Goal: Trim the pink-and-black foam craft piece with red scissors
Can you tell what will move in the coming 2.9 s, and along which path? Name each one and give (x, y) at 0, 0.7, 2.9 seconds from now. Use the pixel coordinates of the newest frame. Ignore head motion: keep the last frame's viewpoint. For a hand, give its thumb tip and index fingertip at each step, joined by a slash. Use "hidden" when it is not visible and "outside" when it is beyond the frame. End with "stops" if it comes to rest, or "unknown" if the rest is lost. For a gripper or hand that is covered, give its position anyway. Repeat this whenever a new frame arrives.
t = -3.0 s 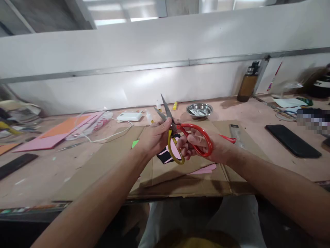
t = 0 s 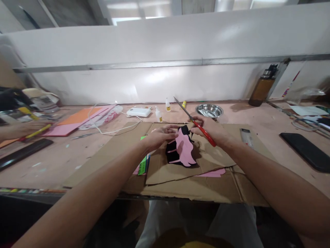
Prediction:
red-and-yellow-handled scissors: (196, 123) (203, 119) (204, 127)
pink-and-black foam craft piece: (181, 147) (189, 143) (183, 120)
left hand: (180, 136)/(181, 129) (188, 133)/(186, 112) (182, 118)/(180, 117)
right hand: (190, 131)/(189, 123) (193, 125)/(195, 113) (199, 125)/(202, 141)

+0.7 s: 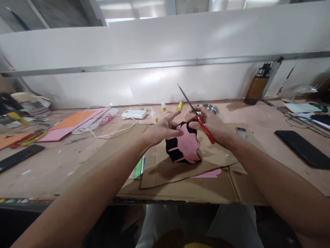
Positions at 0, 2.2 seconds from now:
red-and-yellow-handled scissors: (199, 120) (199, 128)
pink-and-black foam craft piece: (184, 144) (177, 121)
left hand: (184, 134)/(182, 112) (177, 119)/(175, 118)
right hand: (189, 126)/(190, 114) (193, 126)/(197, 142)

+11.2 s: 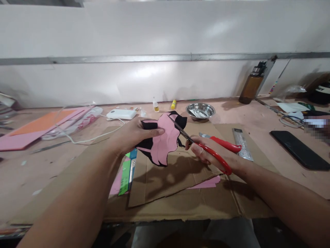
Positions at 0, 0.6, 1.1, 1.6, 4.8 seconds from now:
pink-and-black foam craft piece: (161, 140) (162, 141) (162, 141) (162, 142) (177, 143)
left hand: (166, 132)/(158, 136) (167, 134)/(158, 137) (166, 133)/(154, 138) (167, 136)/(158, 137) (183, 130)/(179, 128)

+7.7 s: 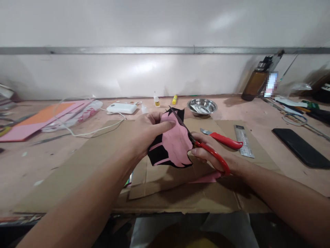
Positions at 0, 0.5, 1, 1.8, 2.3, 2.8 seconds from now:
pink-and-black foam craft piece: (172, 141) (173, 140) (172, 141) (174, 142) (178, 142) (183, 143)
left hand: (177, 124)/(172, 126) (179, 124)/(172, 125) (179, 124)/(173, 125) (179, 123)/(170, 124) (181, 122)/(175, 124) (185, 124)/(176, 126)
right hand: (189, 152)/(188, 150) (192, 152)/(196, 153) (189, 153)/(187, 150) (191, 149)/(181, 148) (198, 151)/(191, 152) (202, 152)/(189, 151)

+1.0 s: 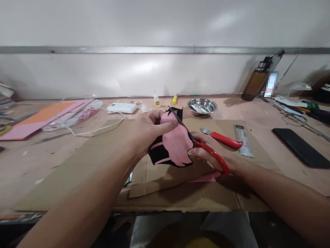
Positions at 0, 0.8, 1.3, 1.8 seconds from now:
pink-and-black foam craft piece: (172, 141) (174, 141) (178, 142) (183, 142)
right hand: (189, 152)/(187, 149) (190, 148)/(181, 147) (198, 151)/(191, 151) (201, 152)/(189, 151)

